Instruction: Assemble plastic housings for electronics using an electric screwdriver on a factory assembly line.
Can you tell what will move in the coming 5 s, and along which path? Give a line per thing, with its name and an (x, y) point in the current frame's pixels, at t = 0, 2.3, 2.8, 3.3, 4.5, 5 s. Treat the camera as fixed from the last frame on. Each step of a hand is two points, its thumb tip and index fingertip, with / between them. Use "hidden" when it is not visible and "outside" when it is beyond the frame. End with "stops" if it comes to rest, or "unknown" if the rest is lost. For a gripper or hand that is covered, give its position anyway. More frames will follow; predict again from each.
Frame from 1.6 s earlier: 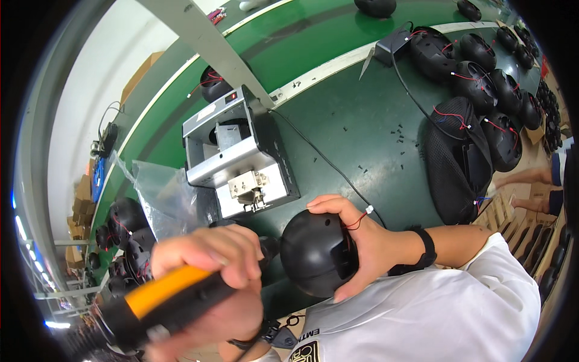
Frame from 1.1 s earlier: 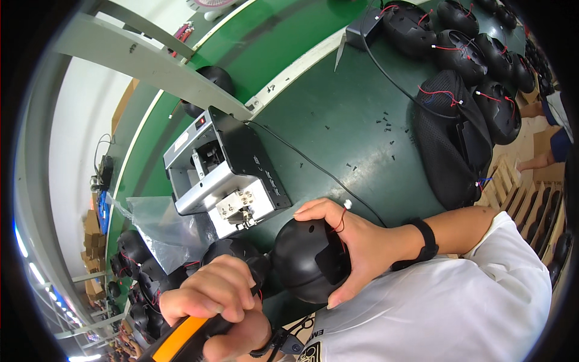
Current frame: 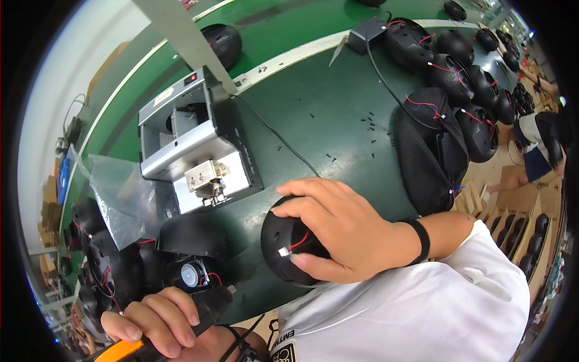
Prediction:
black and orange electric screwdriver: (158, 337) hidden hidden hidden (138, 318) (69, 180)
round black plastic housing: (299, 243) outside stops
round black plastic housing: hidden outside (347, 55) (333, 103) (330, 70) (330, 70)
round black plastic housing: (218, 48) (218, 48) (218, 48) (218, 48) outside (306, 221)
right hand: (298, 260)/(284, 207) outside (380, 92)/(354, 28) (363, 140)/(325, 71) (279, 14)/outside (344, 231)/(281, 221)

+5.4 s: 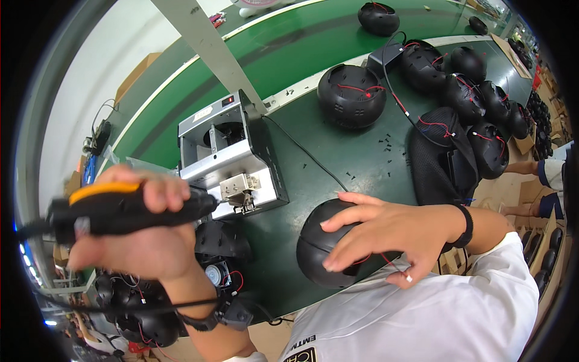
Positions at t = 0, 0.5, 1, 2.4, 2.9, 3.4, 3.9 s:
black and orange electric screwdriver: (127, 208) (158, 302) (245, 306) (134, 256) (267, 243) (184, 254) (121, 257)
round black plastic housing: (333, 243) (344, 253) (325, 253) (311, 242) (297, 246) (296, 232) (317, 235)
right hand: (386, 282)/(337, 266) (355, 297)/(334, 208) (334, 291)/(329, 208) (320, 283)/(310, 193) (306, 283)/(301, 204) (297, 278)/(298, 206) (320, 270)/(303, 217)

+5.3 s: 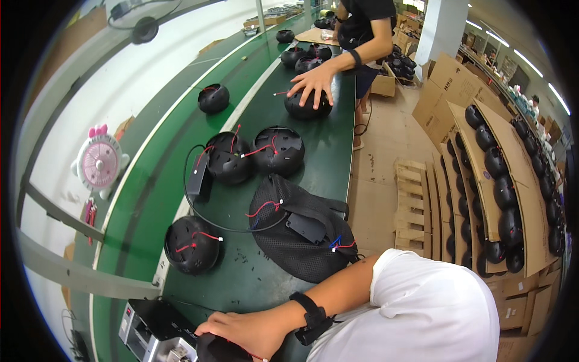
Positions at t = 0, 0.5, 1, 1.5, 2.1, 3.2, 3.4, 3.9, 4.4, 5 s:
round black plastic housing: (222, 349) (211, 348) (227, 352) (244, 356) (249, 335) (237, 350) (230, 347) (132, 234) (141, 213) (168, 166)
right hand: outside/(200, 331) outside/(201, 338) outside/(205, 340) outside/(203, 332) outside/(204, 335) outside/(211, 358) outside/(205, 356) (137, 266)/(108, 231) (125, 233)/(118, 197) (268, 200)/(259, 182)

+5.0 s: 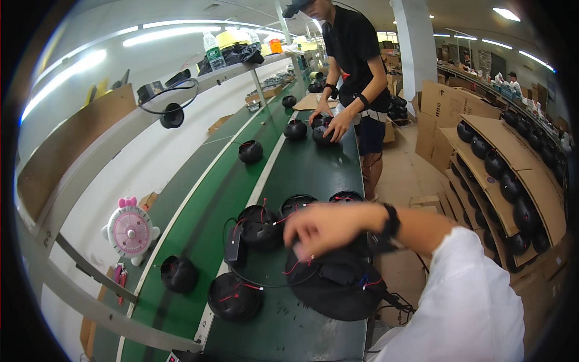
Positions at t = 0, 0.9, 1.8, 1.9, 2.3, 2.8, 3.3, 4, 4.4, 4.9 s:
right hand: (305, 254)/(295, 242) (455, 302)/(453, 170) unknown

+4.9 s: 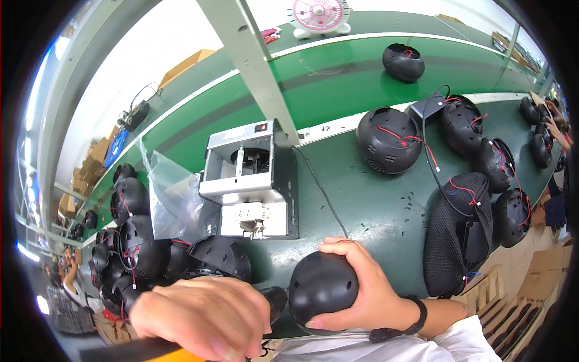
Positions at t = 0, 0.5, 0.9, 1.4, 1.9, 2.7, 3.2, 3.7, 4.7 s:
black and orange electric screwdriver: (194, 342) (273, 320) (124, 279) (171, 353) (293, 331) (155, 351) (134, 227) (193, 261) (166, 177)
round black plastic housing: (323, 291) (330, 286) (323, 288) (311, 295) (310, 286) (309, 300) (308, 288) (304, 285) (311, 296)
right hand: (314, 318)/(331, 247) (312, 305)/(332, 246) (306, 317)/(319, 249) (296, 326)/(316, 252) (289, 318)/(313, 248) (315, 339)/(297, 264) (321, 336)/(291, 263) (306, 329)/(285, 259) (316, 331)/(306, 268)

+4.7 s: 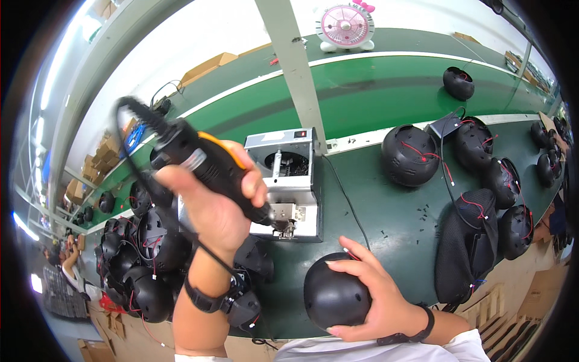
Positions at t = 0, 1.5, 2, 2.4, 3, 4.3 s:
black and orange electric screwdriver: (213, 167) (137, 304) (160, 323) (141, 305) (207, 192) (309, 289)
round black plastic housing: (410, 156) (410, 156) (410, 156) (402, 155) (328, 281) hidden
round black plastic housing: (337, 291) (342, 252) (366, 87) (352, 93) stops
left hand: (142, 175)/(240, 161) (101, 308)/(141, 300) (125, 343)/(199, 335) (107, 313)/(173, 283) (146, 194)/(245, 178) (348, 321)/(333, 286)
right hand: (334, 330)/(330, 268) (371, 289)/(346, 224) (346, 100)/(353, 67) (406, 184)/(397, 124) (346, 314)/(319, 298) (347, 347)/(350, 271)

